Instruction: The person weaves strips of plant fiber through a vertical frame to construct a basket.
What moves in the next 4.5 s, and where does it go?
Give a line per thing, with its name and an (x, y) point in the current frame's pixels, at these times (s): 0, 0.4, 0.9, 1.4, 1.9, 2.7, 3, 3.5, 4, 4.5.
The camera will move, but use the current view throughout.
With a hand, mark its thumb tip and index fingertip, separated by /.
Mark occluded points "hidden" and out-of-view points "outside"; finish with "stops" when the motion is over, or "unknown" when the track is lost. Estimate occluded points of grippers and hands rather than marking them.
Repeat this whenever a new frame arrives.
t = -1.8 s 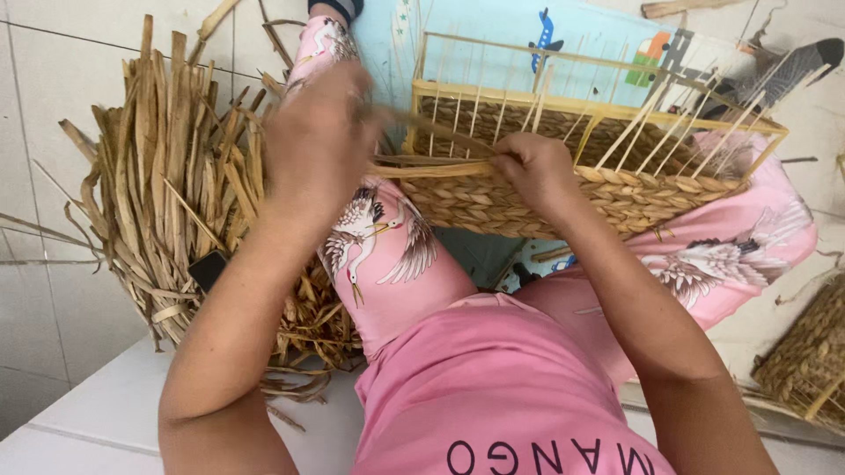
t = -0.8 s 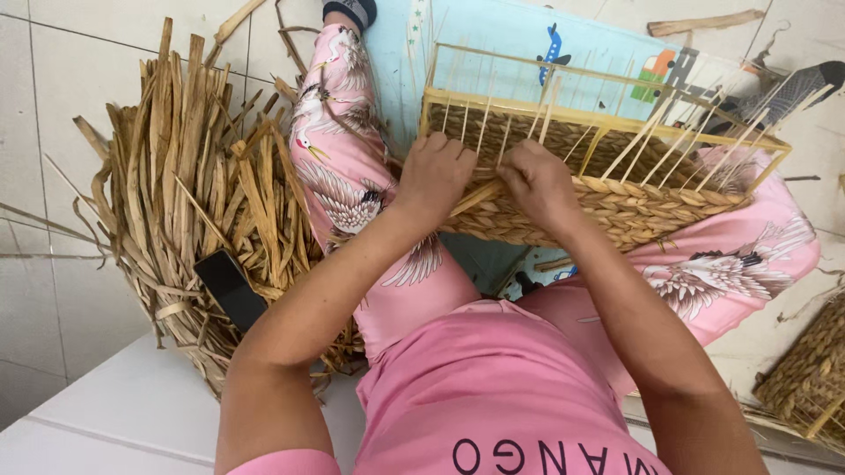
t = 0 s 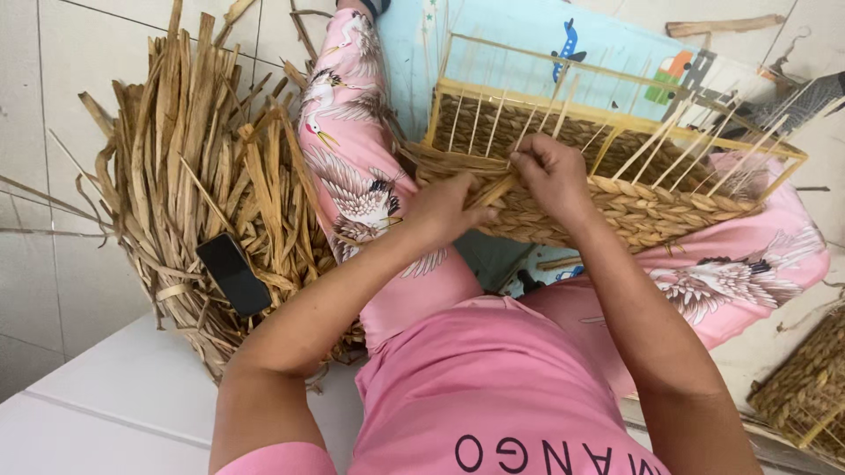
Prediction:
long dried fiber strip: (491, 193) (354, 142) (412, 85) (363, 131) (370, 141) (391, 89) (404, 105) (395, 126) (461, 198) (365, 115)
short dried fiber strip: (396, 148) hidden hidden hidden hidden hidden hidden hidden (414, 107) (411, 97)
left hand: (491, 217)/(469, 198) (455, 158)/(460, 153) (467, 161)/(474, 149) (487, 180)/(481, 160) (464, 183)/(463, 159) (436, 176)/(433, 144) (470, 193)/(477, 171) (472, 181)/(471, 178) (445, 162)/(449, 159) (437, 144)/(441, 143)
right hand: (514, 156)/(515, 155) (515, 160)/(520, 155) (494, 173)/(502, 163) (490, 174)/(487, 163) (494, 152)/(490, 147) (469, 169)/(471, 158) (483, 159)/(486, 152) (487, 164)/(489, 152) (479, 154)/(476, 148) (493, 143)/(496, 137)

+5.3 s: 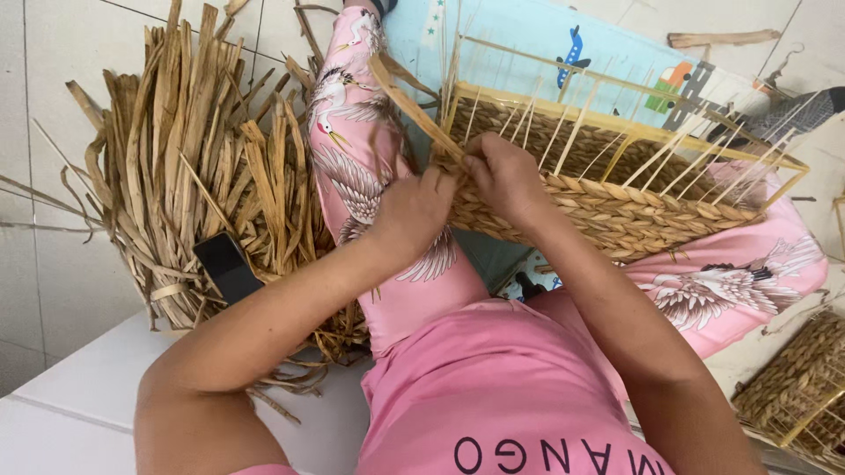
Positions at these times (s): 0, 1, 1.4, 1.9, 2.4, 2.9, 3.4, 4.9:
long dried fiber strip: (416, 112) (378, 94) (381, 90) (371, 89) (372, 91) (431, 173) (427, 179) (290, 139)
short dried fiber strip: (409, 79) (408, 263) (406, 252) (333, 165) (329, 169) (429, 76) (439, 76) hidden
left hand: (440, 201)/(448, 183) (457, 166)/(460, 149) (449, 163)/(439, 151) (421, 147)/(434, 134) (419, 146)/(423, 144) (393, 190)/(394, 169) (441, 123)/(441, 109) (413, 141)/(411, 134)
right hand: (466, 159)/(471, 151) (471, 174)/(459, 162) (467, 147)/(461, 140) (469, 148)/(468, 140) (443, 165)/(454, 158) (453, 145)/(464, 146) (455, 144)/(468, 134) (446, 133)/(441, 114)

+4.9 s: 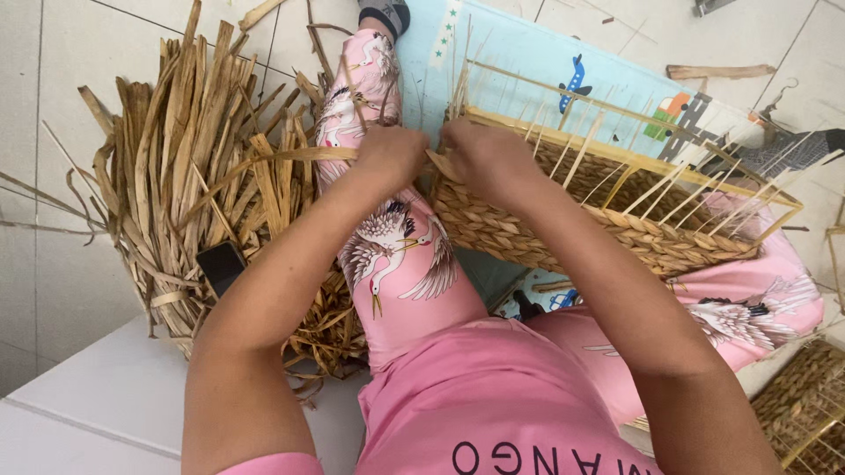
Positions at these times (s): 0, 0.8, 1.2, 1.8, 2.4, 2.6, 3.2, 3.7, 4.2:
partly woven rectangular basket: (607, 191) (549, 171) (581, 219) (581, 199) (565, 179) (557, 176) (564, 178) (553, 178) (551, 179)
long dried fiber strip: (304, 154) (572, 57) (535, 178) (504, 175) (498, 194) (490, 201) (456, 215) (460, 199) (448, 202)
short dried fiber strip: hidden hidden (643, 351) (643, 351) (615, 306) (614, 309) (628, 327) (679, 283) (608, 343)
left hand: (420, 160)/(419, 154) (593, 298)/(599, 253) (481, 252)/(458, 206) (488, 265)/(461, 205) (696, 244)/(709, 208) (677, 229)/(674, 214) (630, 222)/(639, 217) (640, 285)/(627, 272) (654, 275)/(634, 251)
right hand: (454, 154)/(449, 136) (678, 183)/(683, 187) (694, 246)/(700, 237) (681, 236)/(690, 231) (673, 252)/(676, 239) (677, 252)/(680, 233) (679, 212)/(681, 208) (667, 212)/(662, 209) (666, 213)/(662, 215)

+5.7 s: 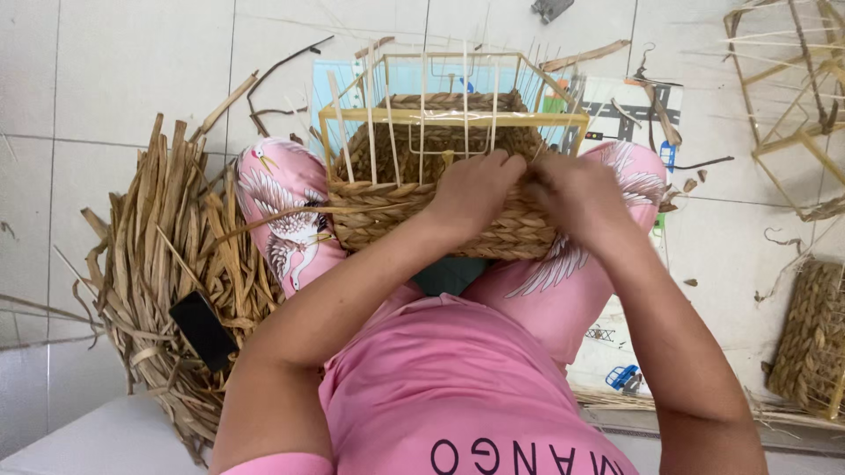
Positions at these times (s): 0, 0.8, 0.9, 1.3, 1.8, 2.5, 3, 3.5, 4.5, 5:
partly woven rectangular basket: (449, 161) (450, 156) (448, 160) (450, 161) (494, 150) (496, 151) (498, 150) (488, 155) (478, 157) (465, 147)
long dried fiber strip: (350, 210) (305, 224) (327, 224) (315, 223) (425, 238) (424, 247) (425, 247) (430, 248) (397, 252) (333, 247)
short dried fiber strip: hidden (507, 207) (454, 152) hidden hidden hidden hidden hidden hidden hidden
wide golden fiber strip: hidden hidden hidden hidden hidden hidden (232, 212) (96, 163) (335, 197) (256, 239)
left hand: (503, 186)/(514, 173) (528, 208)/(536, 199) (522, 202)/(530, 178) (501, 204)/(496, 193) (202, 247)/(204, 241) (252, 238)/(244, 237) (246, 221)/(251, 238) (121, 175)/(120, 169) (125, 217)/(124, 210) (471, 214)/(465, 168)
right hand: (530, 188)/(535, 174) (531, 179)/(535, 173) (531, 185)/(525, 178) (534, 171)/(535, 165) (567, 166)/(567, 162) (573, 180)/(578, 177) (573, 181)/(578, 179) (586, 173)/(592, 164) (579, 156)/(579, 152) (486, 196)/(483, 190)

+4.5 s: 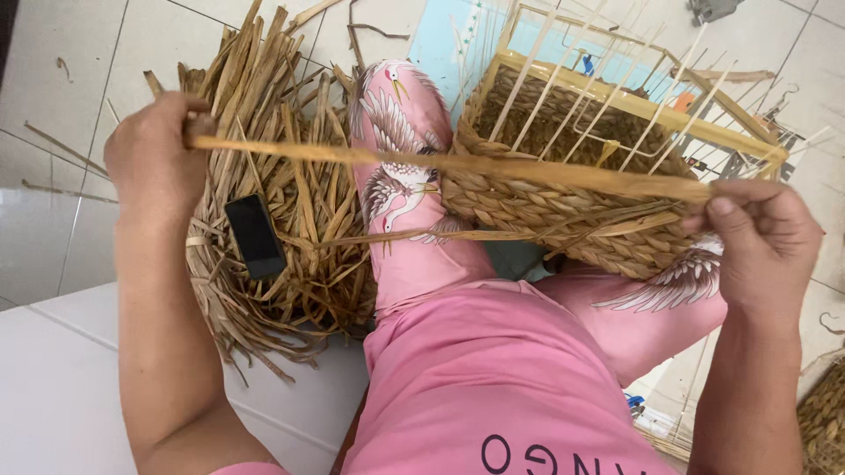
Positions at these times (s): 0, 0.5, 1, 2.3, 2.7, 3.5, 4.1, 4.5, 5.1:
partly woven rectangular basket: (601, 165) (590, 150) (556, 155) (541, 158) (547, 158) stops
long dried fiber strip: (475, 236) (412, 212) (357, 243) hidden hidden (353, 211) (358, 221) (343, 220) (332, 226)
wide golden fiber strip: (449, 164) (349, 183) (367, 217) (371, 215) (369, 214) (462, 146) (435, 165) (424, 168) (421, 163)
left hand: (210, 117)/(209, 108) (595, 227)/(611, 178) (613, 217)/(622, 213) (609, 181)/(605, 173) (584, 178)/(588, 168) (568, 194)/(569, 188) (607, 214)/(602, 193) (557, 185)/(564, 175) (560, 232)/(558, 206)
right hand: (723, 199)/(725, 194) (602, 209)/(604, 203) (645, 211)/(651, 204) (637, 186)/(638, 191) (603, 201)/(613, 189) (621, 190)/(624, 186) (601, 203)/(595, 180) (608, 181)/(605, 174) (609, 182)/(607, 173)

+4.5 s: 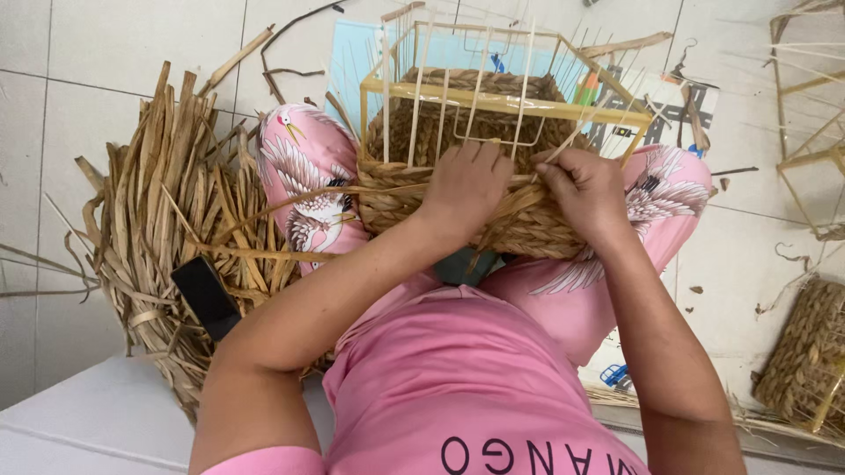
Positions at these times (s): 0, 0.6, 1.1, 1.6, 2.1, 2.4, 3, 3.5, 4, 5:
long dried fiber strip: (297, 255) (289, 263) (464, 282) (401, 243) (333, 202) (303, 235) (356, 207) hidden hidden (420, 115)
wide golden fiber strip: (363, 190) (361, 185) (364, 186) (337, 194) (392, 175) (409, 201) (344, 238) (333, 245) (293, 255) hidden
left hand: (494, 181)/(498, 170) (509, 226)/(502, 200) (535, 221)/(515, 234) (500, 179)/(505, 169) (498, 223)/(509, 204) (511, 182)/(499, 177) (517, 216)/(515, 173) (489, 210)/(490, 196) (482, 171)/(485, 160) (512, 172)/(525, 155)
right hand: (542, 168)/(538, 161) (544, 168)/(541, 159) (542, 170)/(540, 163) (551, 163)/(568, 153) (523, 173)/(533, 168) (529, 184)/(546, 183) (520, 189)/(512, 169) (527, 158)/(524, 151) (509, 188)/(513, 165) (530, 173)/(540, 144)

